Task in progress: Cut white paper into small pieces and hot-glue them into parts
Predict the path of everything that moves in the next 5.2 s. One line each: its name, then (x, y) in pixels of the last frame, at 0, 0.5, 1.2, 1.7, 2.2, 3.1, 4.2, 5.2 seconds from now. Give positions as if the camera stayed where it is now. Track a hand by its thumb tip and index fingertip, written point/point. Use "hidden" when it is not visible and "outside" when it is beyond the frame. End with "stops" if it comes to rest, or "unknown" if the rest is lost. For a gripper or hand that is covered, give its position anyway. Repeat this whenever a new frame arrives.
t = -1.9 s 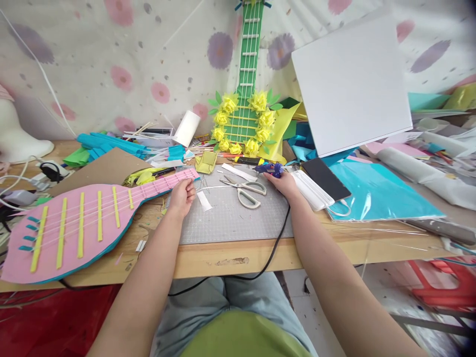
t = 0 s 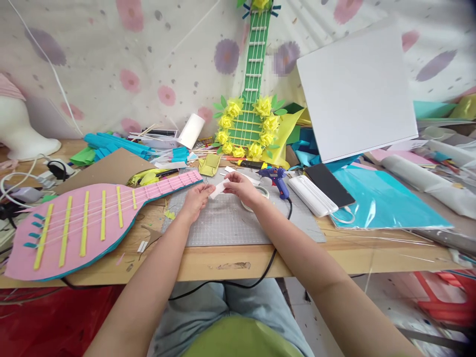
white-handled scissors: (253, 192) (253, 192) (253, 192) (253, 192) (253, 192) (253, 192) (251, 188) (229, 195)
left hand: (216, 187)/(213, 189) (215, 189)/(211, 190) (216, 188)/(211, 191) (216, 185)/(213, 189) (214, 185)/(207, 187) (216, 186)/(208, 189) (211, 184)/(201, 189) (211, 185)/(203, 189)
right hand: (223, 185)/(226, 179) (227, 185)/(230, 178) (223, 189)/(225, 182) (220, 187)/(223, 189) (219, 186)/(220, 188) (214, 192)/(218, 195) (255, 198)/(255, 191) (223, 206)/(232, 198)

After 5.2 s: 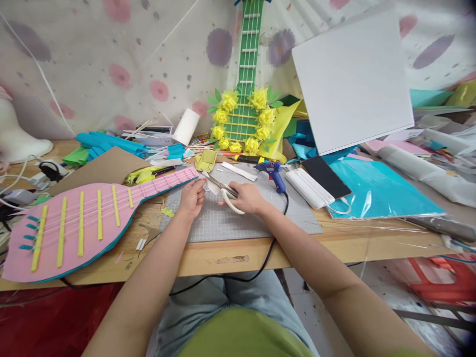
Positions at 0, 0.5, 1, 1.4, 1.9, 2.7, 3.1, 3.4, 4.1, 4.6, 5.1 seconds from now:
white-handled scissors: (225, 190) (225, 189) (234, 175) (234, 184) (232, 187) (231, 193) (230, 193) (230, 192) (240, 183) (252, 182) (252, 182)
small white paper piece: (212, 185) (212, 185) (214, 183) (219, 189) (220, 192) (217, 190) (217, 190) (217, 189) (218, 189) (223, 187) (230, 192)
left hand: (207, 181)/(199, 186) (208, 180)/(199, 186) (213, 182)/(205, 185) (219, 189)/(221, 183) (220, 195)/(223, 189) (214, 185)/(204, 189) (214, 185)/(202, 189) (214, 185)/(202, 190) (217, 187)/(211, 189) (224, 188)/(219, 189) unknown
right hand: (220, 201)/(229, 194) (222, 197)/(233, 195) (221, 189)/(229, 186) (227, 192)/(228, 190) (228, 191)/(230, 196) (228, 204)/(235, 198) (226, 203)/(236, 200) (227, 201)/(238, 200) (240, 185)/(243, 180) (222, 192)/(224, 186) (228, 193)/(226, 188)

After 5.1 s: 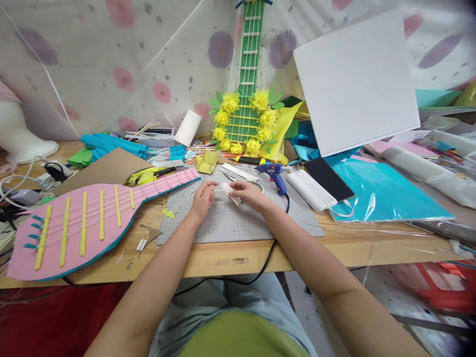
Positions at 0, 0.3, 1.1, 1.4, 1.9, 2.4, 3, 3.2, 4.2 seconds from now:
small white paper piece: (231, 193) (231, 193) (231, 194) (232, 194) (232, 193) (231, 190) (228, 189) (228, 189) (220, 188)
right hand: (229, 195)/(227, 190) (230, 195)/(226, 188) (230, 196)/(225, 188) (231, 195)/(225, 188) (230, 192)/(226, 188) (229, 178)/(228, 188) (228, 178)/(228, 188) (227, 180)/(229, 189) (214, 184)/(220, 189)

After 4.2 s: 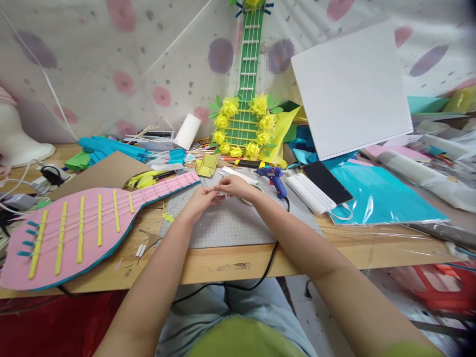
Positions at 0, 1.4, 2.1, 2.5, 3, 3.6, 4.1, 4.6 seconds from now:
left hand: (224, 190)/(226, 192) (211, 185)/(217, 185) (214, 186)/(216, 188) (216, 190)/(215, 185) (216, 190)/(218, 183) (219, 187)/(223, 188) (219, 187)/(223, 187) (221, 190)/(223, 191)
right hand: (214, 187)/(220, 193) (222, 184)/(226, 184) (223, 183)/(225, 182) (223, 182)/(225, 179) (223, 182)/(224, 179) (223, 183)/(224, 180) stops

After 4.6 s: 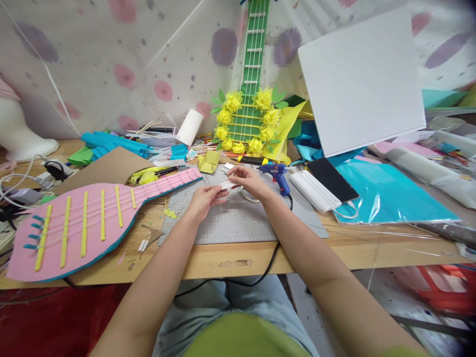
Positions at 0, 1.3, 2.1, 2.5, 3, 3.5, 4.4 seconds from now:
small white paper piece: (227, 184) (212, 182) (210, 187) (219, 181) stops
left hand: (223, 187)/(225, 188) (210, 177)/(211, 181) (213, 180)/(209, 185) (218, 183)/(215, 185) (218, 180)/(213, 186) (217, 179)/(212, 184) (218, 179)/(202, 185)
right hand: (229, 179)/(229, 175) (215, 186)/(218, 189) (211, 184)/(212, 192) (222, 174)/(222, 179) stops

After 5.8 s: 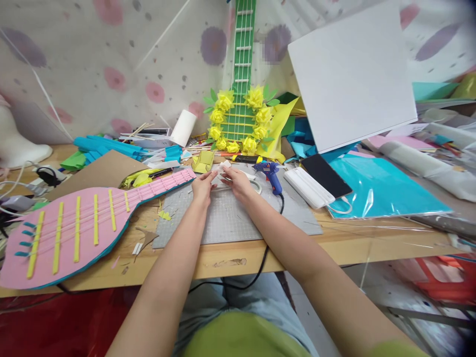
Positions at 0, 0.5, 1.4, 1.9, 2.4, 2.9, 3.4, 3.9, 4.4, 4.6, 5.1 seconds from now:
left hand: (217, 170)/(213, 171) (214, 173)/(209, 175) (215, 178)/(211, 177) (217, 177)/(207, 177) (217, 178)/(204, 180) (220, 178)/(210, 177) (220, 176)/(214, 179) (214, 173)/(209, 176) (213, 177)/(210, 174) stops
right hand: (223, 167)/(223, 171) (214, 184)/(218, 175) (222, 173)/(232, 165) (223, 173)/(229, 164) (222, 174)/(226, 166) (221, 175)/(224, 166) (220, 175)/(221, 167) (214, 181)/(218, 184) (214, 182)/(217, 185) (213, 180)/(218, 179) (223, 174)/(231, 169)

